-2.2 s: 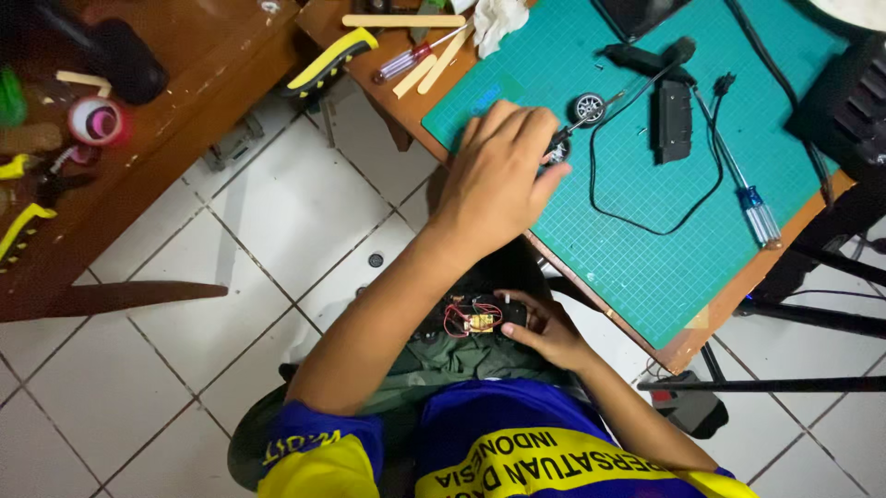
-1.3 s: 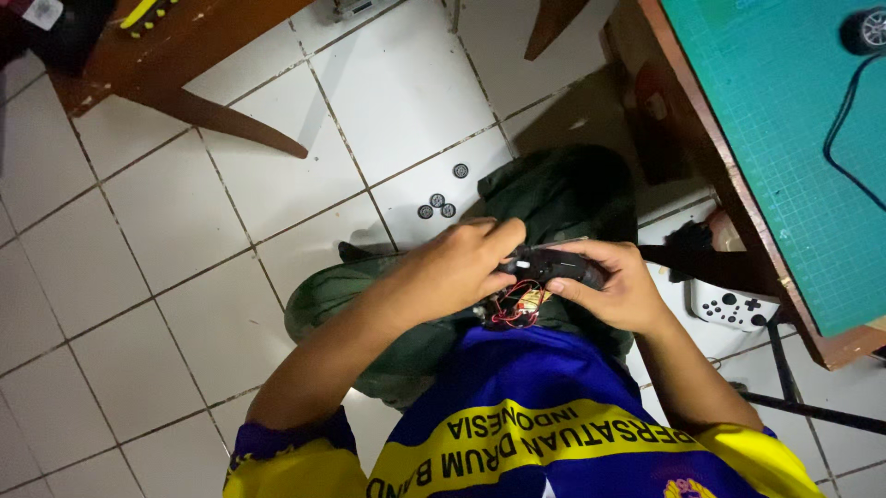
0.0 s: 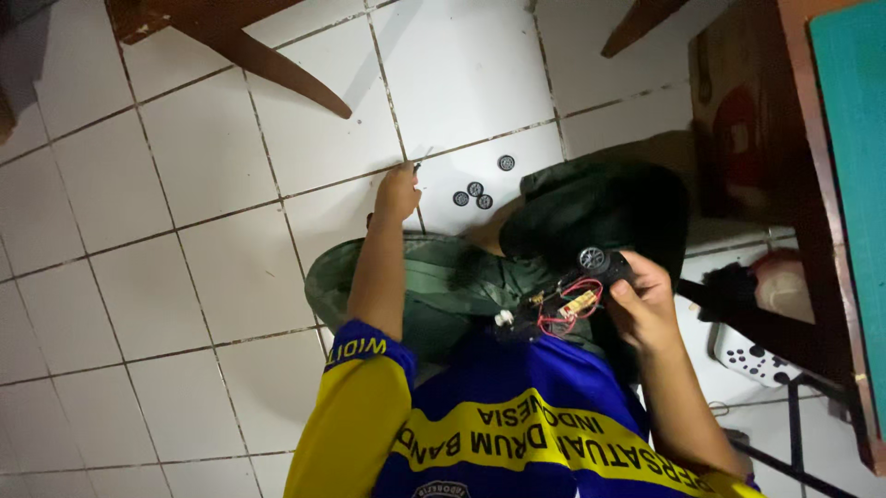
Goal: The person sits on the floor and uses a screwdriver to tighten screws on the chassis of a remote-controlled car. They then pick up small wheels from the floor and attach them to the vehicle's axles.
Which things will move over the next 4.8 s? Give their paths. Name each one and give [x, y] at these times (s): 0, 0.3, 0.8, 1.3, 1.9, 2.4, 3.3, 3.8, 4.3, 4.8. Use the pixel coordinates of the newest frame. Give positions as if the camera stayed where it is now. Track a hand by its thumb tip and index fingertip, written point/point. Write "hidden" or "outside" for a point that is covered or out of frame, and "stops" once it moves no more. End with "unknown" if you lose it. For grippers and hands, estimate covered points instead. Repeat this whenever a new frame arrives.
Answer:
black RC car chassis with red wires: [565, 302] [566, 298] [562, 310] [558, 335] [555, 337] [557, 342] [570, 353] stops
black toy wheel with silver spokes: [592, 259] [592, 259] [585, 273] [585, 302] [583, 306] [581, 309] [583, 325] [579, 331] [571, 325] [566, 318]
small black screwdriver: [415, 169] [422, 173] [435, 162] [613, 295] [636, 324] [601, 272] [572, 338] [573, 335] [567, 333] [551, 323]
left hand: [415, 187]/[414, 175] [420, 190]/[417, 181] [450, 177]/[443, 171] [590, 308]/[586, 294] [586, 311]/[590, 309] [593, 317]/[579, 283] [564, 361]/[537, 349] [570, 359]/[544, 348] [571, 364]/[543, 333] [563, 349]/[524, 325]
right hand: [618, 285]/[603, 261] [616, 282]/[600, 259] [613, 297]/[594, 270] [607, 317]/[592, 282] [593, 319]/[582, 284] [602, 324]/[580, 288] [622, 342]/[597, 302] [616, 346]/[592, 308] [614, 339]/[588, 301] [609, 327]/[589, 294]

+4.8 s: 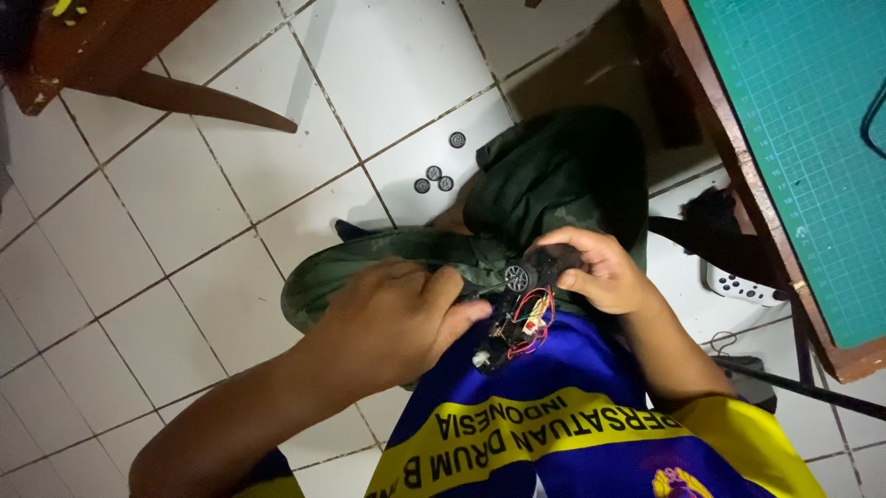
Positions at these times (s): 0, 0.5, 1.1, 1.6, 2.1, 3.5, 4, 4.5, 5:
black RC car chassis with red wires: [526, 313] [520, 309] [523, 300] [524, 293] [522, 296] [517, 296] [516, 289] [515, 295] [508, 283]
black toy wheel with silver spokes: [518, 278] [512, 276] [515, 262] [512, 260] [512, 260] [508, 258] [507, 259] [510, 258] [498, 245]
small black screwdriver: [472, 293] [472, 282] [470, 271] [469, 263] [470, 274] [470, 270] [463, 261] [458, 267] [437, 248]
left hand: [487, 317]/[447, 302] [470, 296]/[441, 290] [468, 280]/[443, 284] [468, 267]/[438, 279] [465, 292]/[457, 273] [435, 275]/[435, 274] [456, 252]/[432, 288] [456, 283]/[433, 277] [449, 263]/[439, 253]
right hand: [558, 278]/[539, 249] [551, 280]/[533, 250] [550, 269]/[539, 242] [549, 268]/[539, 242] [551, 267]/[538, 242] [543, 268]/[535, 240] [543, 272]/[537, 242] [544, 268]/[536, 241] [534, 259]/[526, 236]

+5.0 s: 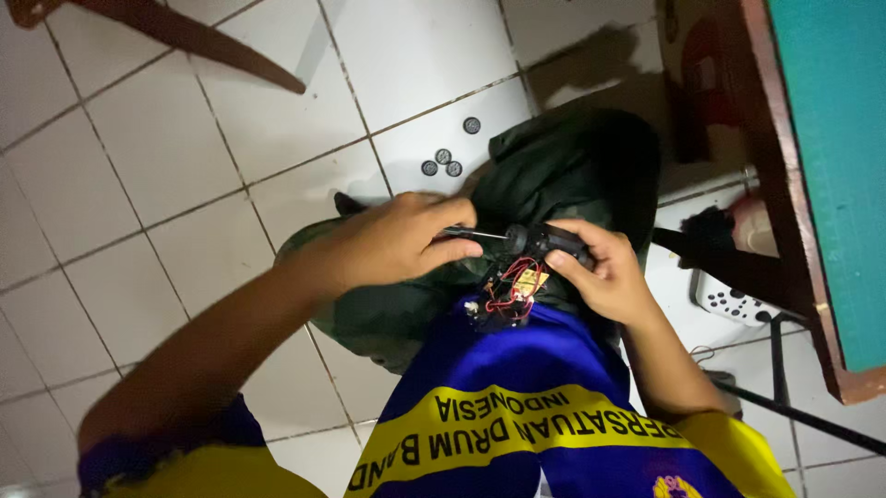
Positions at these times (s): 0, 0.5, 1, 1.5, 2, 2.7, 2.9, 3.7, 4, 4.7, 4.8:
black RC car chassis with red wires: [521, 278] [521, 281] [520, 274] [520, 277] [523, 282] [525, 288] [523, 290] [520, 290] [514, 289] [518, 298] [516, 298]
black toy wheel with silver spokes: [515, 239] [507, 240] [509, 235] [509, 237] [507, 235] [507, 241] [504, 247] [500, 238] [497, 241] [492, 250] [491, 250]
small black screwdriver: [461, 232] [472, 228] [483, 207] [480, 200] [464, 239] [466, 239] [474, 232] [470, 219] [475, 225] [457, 216] [456, 217]
left hand: [472, 248]/[462, 237] [468, 240]/[452, 229] [506, 240]/[487, 222] [503, 247]/[512, 202] [491, 245]/[484, 235] [493, 250]/[475, 239] [489, 257]/[503, 231] [487, 261]/[509, 216] [493, 260]/[505, 224] [480, 266]/[495, 230] [481, 267]/[491, 231]
right hand: [549, 257]/[544, 233] [543, 256]/[537, 234] [538, 250]/[539, 229] [538, 249]/[537, 231] [538, 246]/[534, 229] [537, 249]/[531, 231] [536, 252]/[528, 234] [532, 244]/[521, 235] [528, 245]/[517, 233] [526, 250]/[512, 243] [524, 251]/[512, 241]

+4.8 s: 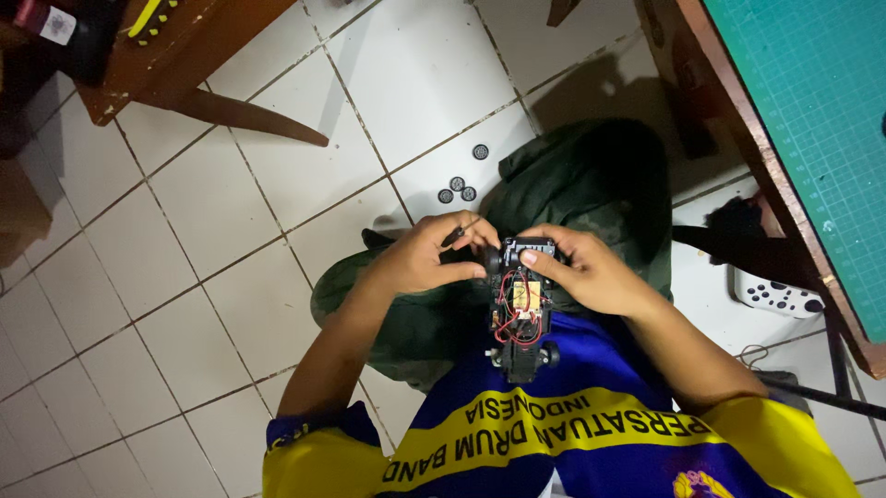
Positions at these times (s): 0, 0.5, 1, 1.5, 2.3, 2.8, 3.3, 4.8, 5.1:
black RC car chassis with red wires: [525, 304] [527, 307] [518, 303] [521, 299] [516, 294] [522, 282] [522, 280] [524, 278] [512, 273]
black toy wheel with silver spokes: [493, 261] [493, 267] [485, 262] [490, 259] [484, 260] [487, 253] [489, 252] [488, 244] [469, 239]
left hand: [485, 279]/[489, 244] [485, 282]/[493, 247] [487, 265]/[467, 253] [486, 274]/[476, 243] [482, 263]/[466, 245] [486, 260]/[472, 235] [482, 271]/[468, 238] [485, 251]/[466, 252] [470, 241]/[456, 252]
right hand: [525, 259]/[515, 251] [524, 261]/[513, 253] [519, 263]/[514, 250] [523, 259]/[519, 247] [516, 266]/[513, 247] [515, 266]/[522, 210] [517, 261]/[529, 205] [519, 253]/[529, 209] [551, 240]/[544, 207]

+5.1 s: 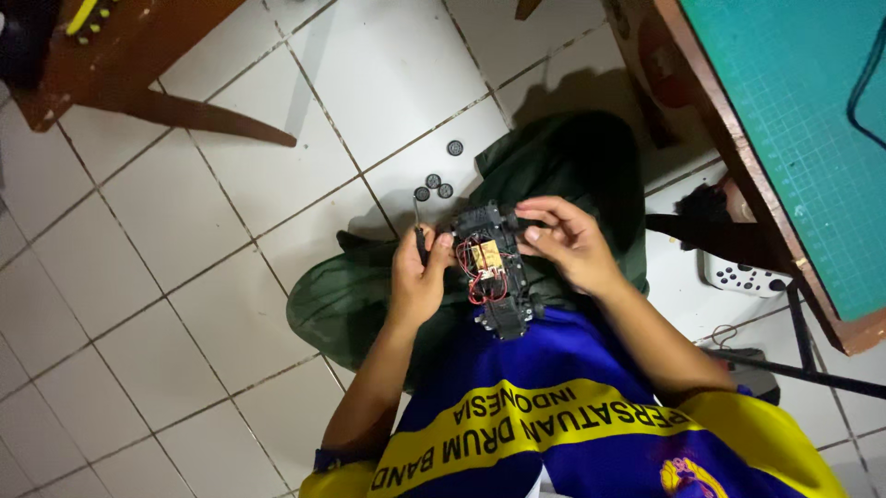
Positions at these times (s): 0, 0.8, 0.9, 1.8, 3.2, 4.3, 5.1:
black RC car chassis with red wires: [491, 268] [501, 280] [502, 277] [501, 267] [475, 256] [488, 256] [517, 266]
black toy wheel with silver spokes: [447, 235] [456, 247] [457, 244] [470, 233] [444, 222] [455, 222] [483, 234]
small black screwdriver: [419, 238] [424, 255] [426, 254] [432, 249] [416, 262] [424, 266] [436, 280]
left hand: [448, 238]/[435, 249] [460, 256]/[437, 268] [461, 253]/[439, 265] [464, 249]/[446, 252] [449, 258]/[429, 272] [456, 263]/[435, 276] [466, 279]/[447, 289]
right hand: [530, 234]/[522, 202] [531, 236]/[517, 215] [534, 239]/[520, 214] [527, 221]/[520, 229] [509, 218]/[499, 184] [513, 204]/[502, 202] [520, 212]/[503, 212]

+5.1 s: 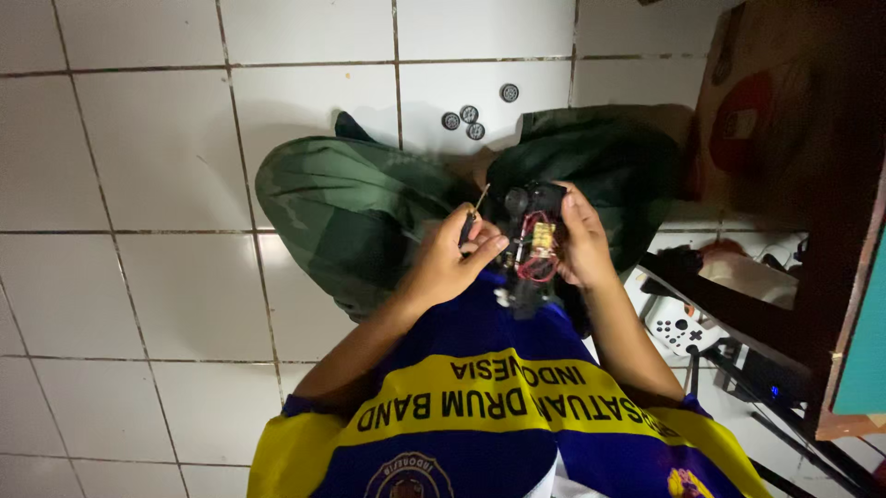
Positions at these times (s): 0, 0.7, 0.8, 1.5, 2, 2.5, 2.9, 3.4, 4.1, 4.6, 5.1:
black RC car chassis with red wires: [534, 246] [569, 291] [571, 291] [567, 295] [565, 293] [565, 294] [570, 293] [569, 293] [563, 295] [557, 292] [556, 288]
black toy wheel with silver spokes: [516, 201] [556, 265] [557, 267] [546, 273] [541, 269] [540, 267] [549, 265] [549, 264] [542, 267] [525, 255] [529, 252]
small black screwdriver: [469, 223] [513, 253] [514, 253] [512, 250] [499, 242] [497, 257] [505, 252] [509, 251] [502, 249] [502, 216] [498, 245]
left hand: [502, 237]/[476, 237] [507, 271]/[488, 272] [508, 272]/[488, 272] [498, 253]/[500, 241] [503, 261]/[488, 250] [501, 271]/[464, 262] [504, 271]/[476, 258] [503, 258]/[467, 260] [500, 249]/[463, 256] [524, 267]/[522, 213] [530, 264]/[522, 232]
right hand: [569, 197]/[545, 189] [611, 238]/[576, 230] [614, 236]/[579, 230] [607, 253]/[581, 239] [606, 252]/[582, 241] [604, 250]/[580, 241] [613, 251]/[588, 237] [612, 250]/[589, 238] [607, 251]/[583, 240] [586, 250]/[569, 240] [580, 247]/[563, 238]

